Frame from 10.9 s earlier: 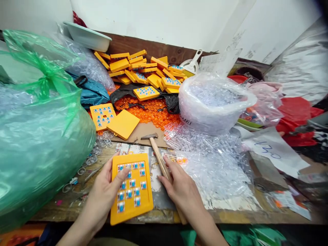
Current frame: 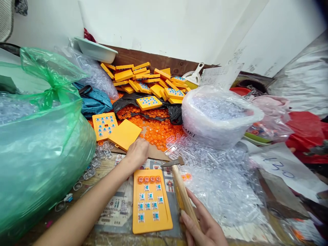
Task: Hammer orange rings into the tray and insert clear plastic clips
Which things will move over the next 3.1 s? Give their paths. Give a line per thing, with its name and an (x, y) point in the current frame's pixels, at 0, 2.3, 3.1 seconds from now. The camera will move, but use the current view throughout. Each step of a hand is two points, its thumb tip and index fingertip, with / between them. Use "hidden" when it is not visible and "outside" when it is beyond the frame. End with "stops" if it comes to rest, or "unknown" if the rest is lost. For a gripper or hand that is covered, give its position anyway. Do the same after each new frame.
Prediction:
left hand: (150, 147)/(150, 147) (156, 142)/(156, 140) (158, 181)/(163, 168)

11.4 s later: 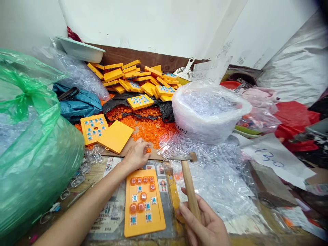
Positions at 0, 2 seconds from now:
orange ring: (149, 150) (130, 164)
left hand: (151, 152)/(152, 148) (130, 166)/(128, 157)

